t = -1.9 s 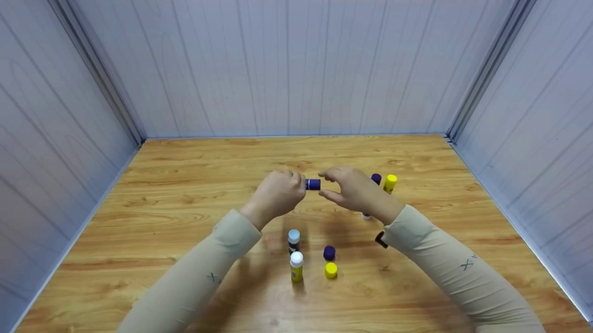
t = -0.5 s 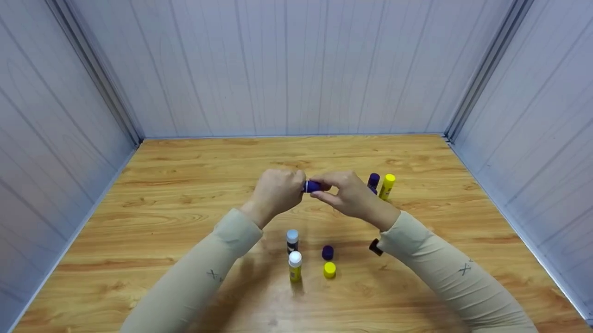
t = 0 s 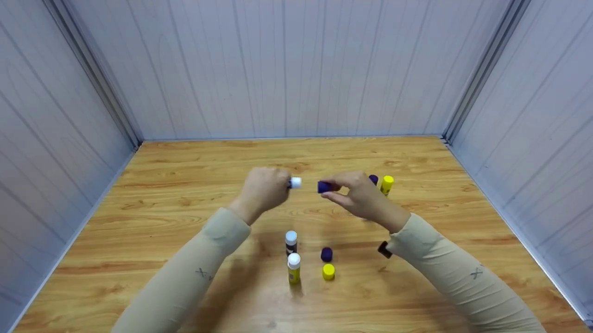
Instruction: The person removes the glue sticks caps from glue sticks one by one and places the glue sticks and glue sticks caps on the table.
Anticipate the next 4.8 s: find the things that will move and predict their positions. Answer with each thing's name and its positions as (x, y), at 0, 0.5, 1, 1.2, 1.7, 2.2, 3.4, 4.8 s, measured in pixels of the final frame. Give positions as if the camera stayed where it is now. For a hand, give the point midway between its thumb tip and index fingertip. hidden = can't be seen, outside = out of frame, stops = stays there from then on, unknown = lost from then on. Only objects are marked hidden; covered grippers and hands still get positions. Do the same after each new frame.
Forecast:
dark blue glue stick: (286, 184) (268, 182) (264, 181) (263, 181) (264, 180) (271, 178) (281, 191) (292, 229)
dark blue cap: (324, 187) (332, 190) (325, 204) (323, 211) (323, 224) (325, 235) stops
left hand: (278, 183) (262, 180) (262, 184) (264, 184) (274, 183) (274, 179) (284, 190) (291, 228)
right hand: (317, 188) (326, 190) (321, 203) (320, 211) (320, 225) (322, 234) stops

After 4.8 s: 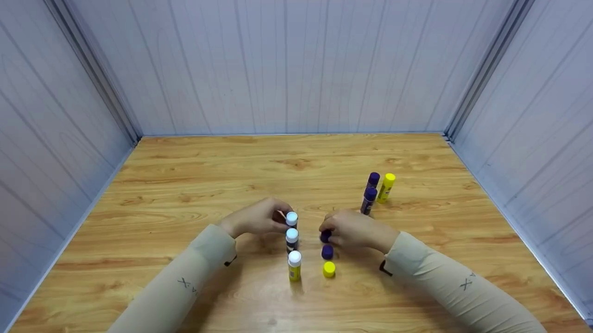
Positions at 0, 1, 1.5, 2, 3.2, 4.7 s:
dark blue glue stick: (367, 205) (367, 205) (367, 205) (367, 205) (366, 205) (339, 174)
dark blue cap: (371, 193) (371, 193) (371, 193) (371, 193) (370, 195) (357, 173)
left hand: (292, 225) (289, 226) (288, 227) (288, 226) (289, 227) (280, 170)
right hand: (321, 236) (322, 230) (336, 200) (356, 187) (362, 195) (344, 173)

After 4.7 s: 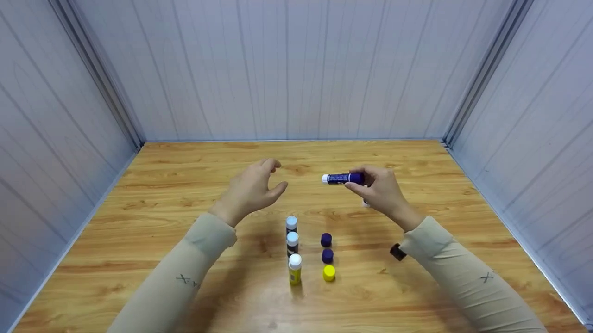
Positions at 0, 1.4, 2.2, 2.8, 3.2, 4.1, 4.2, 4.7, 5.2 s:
dark blue glue stick: (339, 179) (312, 183) (307, 185) (304, 188) (303, 189) (303, 190) (303, 191) (302, 193) (295, 190)
dark blue cap: (357, 178) (328, 182) (323, 183) (318, 188) (318, 189) (318, 190) (318, 191) (317, 193) (324, 190)
left hand: (281, 175) (300, 179) (297, 183) (291, 185) (290, 185) (290, 189) (290, 190) (290, 195) (282, 193)
right hand: (344, 178) (312, 182) (309, 183) (312, 188) (311, 188) (312, 190) (311, 190) (312, 193) (320, 191)

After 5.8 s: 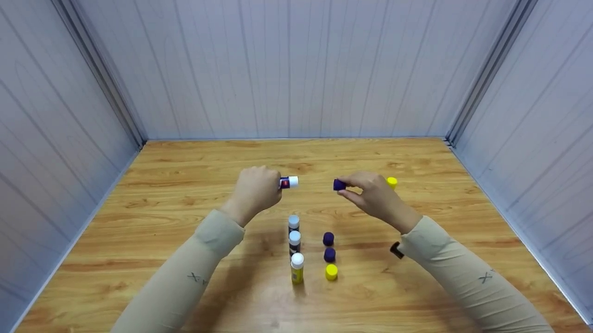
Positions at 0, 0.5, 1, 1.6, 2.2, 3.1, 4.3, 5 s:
dark blue glue stick: (282, 183) (284, 184) (282, 179) (280, 176) (281, 175) (283, 177) (284, 176) (289, 194)
dark blue cap: (339, 185) (335, 187) (331, 193) (329, 204) (328, 216) (327, 225) stops
left hand: (271, 186) (275, 188) (280, 185) (286, 182) (286, 177) (287, 177) (290, 175) (291, 194)
right hand: (334, 186) (329, 186) (328, 193) (324, 203) (323, 216) (323, 224) stops

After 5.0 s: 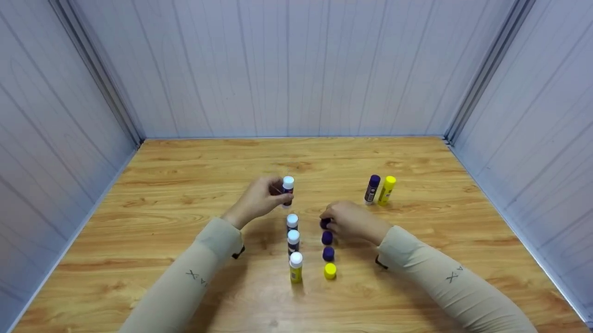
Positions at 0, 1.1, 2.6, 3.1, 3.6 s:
dark blue glue stick: (287, 193) (291, 211) stops
left hand: (290, 193) (292, 211) stops
right hand: (320, 222) (320, 222) (323, 215) (341, 192) (359, 180)

